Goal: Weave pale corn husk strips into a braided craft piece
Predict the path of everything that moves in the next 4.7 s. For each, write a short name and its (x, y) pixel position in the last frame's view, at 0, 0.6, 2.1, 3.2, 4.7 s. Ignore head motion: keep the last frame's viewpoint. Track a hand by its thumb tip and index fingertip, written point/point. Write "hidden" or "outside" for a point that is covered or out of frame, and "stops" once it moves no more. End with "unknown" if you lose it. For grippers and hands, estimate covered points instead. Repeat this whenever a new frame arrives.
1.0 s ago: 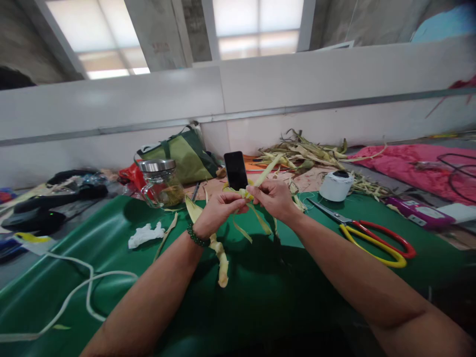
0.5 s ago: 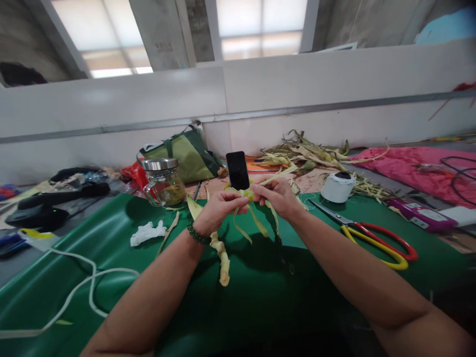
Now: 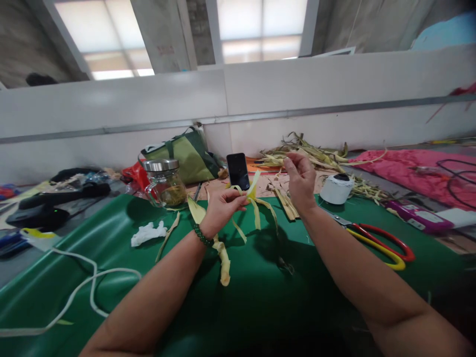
pale corn husk braid: (249, 195) (248, 201) (238, 196) (238, 193) (237, 192)
left hand: (250, 198)/(249, 200) (249, 204)/(254, 207) (237, 191)/(232, 206) (246, 192)/(243, 192) (235, 186)/(234, 186)
right hand: (285, 160)/(284, 163) (243, 200)/(247, 203) (250, 195)/(252, 200) (241, 203)/(240, 205) (249, 198)/(242, 193)

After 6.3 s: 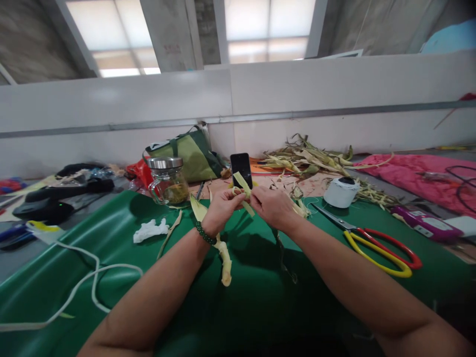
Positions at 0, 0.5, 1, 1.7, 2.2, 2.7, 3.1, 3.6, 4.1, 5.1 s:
left hand: (253, 195)/(248, 199) (256, 196)/(250, 200) (255, 197)/(249, 199) (254, 200)/(252, 202) (251, 198)/(249, 201) (249, 198)/(250, 203) (246, 202)/(241, 211) (249, 208)/(250, 217) (262, 208)/(259, 211) (256, 201)/(255, 201)
right hand: (250, 196)/(254, 202) (252, 200)/(252, 200) (258, 181)/(259, 199) (249, 199)/(255, 202) (250, 197)/(253, 204) (254, 200)/(256, 209) (251, 202)/(257, 211) (249, 198)/(247, 201) (251, 195)/(253, 199) (259, 193)/(264, 200)

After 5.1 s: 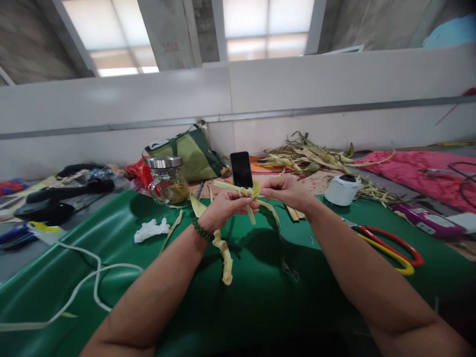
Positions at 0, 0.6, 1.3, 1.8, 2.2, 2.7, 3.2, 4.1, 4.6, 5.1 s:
pale corn husk braid: (249, 195) (245, 192) (245, 192) (243, 191) (243, 193) (250, 202) (253, 199) (244, 186) (249, 189) (246, 194)
left hand: (256, 200)/(255, 200) (248, 189)/(247, 191) (251, 193)/(247, 195) (245, 188)/(245, 191) (239, 184)/(240, 186) (259, 201)/(259, 203) (259, 197)/(258, 200) (247, 209)/(253, 176) (248, 211)/(258, 181) (256, 196)/(250, 196)
right hand: (259, 192)/(264, 198) (255, 189)/(264, 196) (249, 199)/(248, 204) (257, 201)/(258, 205) (267, 207)/(269, 211) (248, 195)/(253, 206) (251, 190)/(253, 202) (249, 185)/(248, 198) (250, 191)/(250, 195) (250, 199)/(249, 202)

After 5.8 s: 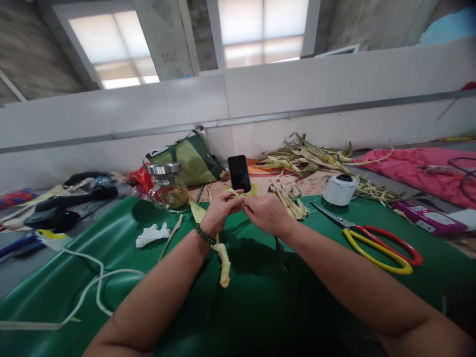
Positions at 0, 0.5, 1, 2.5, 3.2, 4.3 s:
pale corn husk braid: (239, 195) (236, 197) (243, 198) (239, 195) (242, 204) (247, 210)
left hand: (249, 197)/(244, 200) (243, 194)/(241, 191) (244, 194)/(240, 195) (244, 192)/(240, 197) (253, 212)/(249, 216) (266, 225)/(264, 227)
right hand: (244, 205)/(246, 207) (241, 203)/(245, 207) (251, 195)/(252, 199) (252, 186)/(256, 194) (238, 203)/(247, 206) (240, 203)/(251, 211)

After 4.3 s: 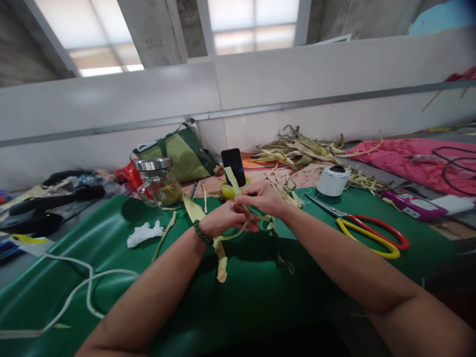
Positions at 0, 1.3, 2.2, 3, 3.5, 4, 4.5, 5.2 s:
pale corn husk braid: (242, 204) (240, 196) (240, 197) (242, 198) (244, 200) (235, 187) (242, 198) (235, 192)
left hand: (262, 218)/(259, 221) (240, 193)/(239, 198) (245, 200)/(240, 203) (245, 199)/(242, 204) (259, 215)/(258, 219) (233, 179)/(237, 184) (250, 206)/(253, 211) (243, 191)/(243, 186)
right hand: (235, 198)/(247, 205) (247, 184)/(251, 193) (247, 203)/(240, 187) (247, 196)/(254, 202) (235, 199)/(246, 206) (229, 199)/(238, 208) (236, 197)/(245, 204) (241, 189)/(241, 190)

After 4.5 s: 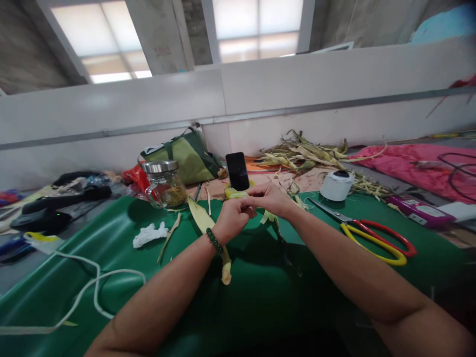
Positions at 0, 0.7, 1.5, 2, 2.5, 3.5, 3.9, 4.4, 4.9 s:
pale corn husk braid: (246, 201) (240, 195) (233, 198) (242, 199) (246, 197) (234, 197) (235, 201) (242, 198) (244, 198)
left hand: (254, 209)/(257, 214) (248, 194)/(248, 190) (248, 201)/(247, 195) (251, 202)/(252, 199) (251, 198)/(251, 195) (234, 197)/(232, 198) (241, 201)/(237, 201) (249, 207)/(246, 205) (252, 205)/(245, 205)
right hand: (241, 200)/(249, 207) (246, 192)/(246, 193) (235, 211)/(233, 213) (244, 193)/(256, 201) (246, 192)/(256, 199) (248, 200)/(234, 201) (240, 214)/(239, 217) (241, 201)/(246, 209) (246, 191)/(249, 194)

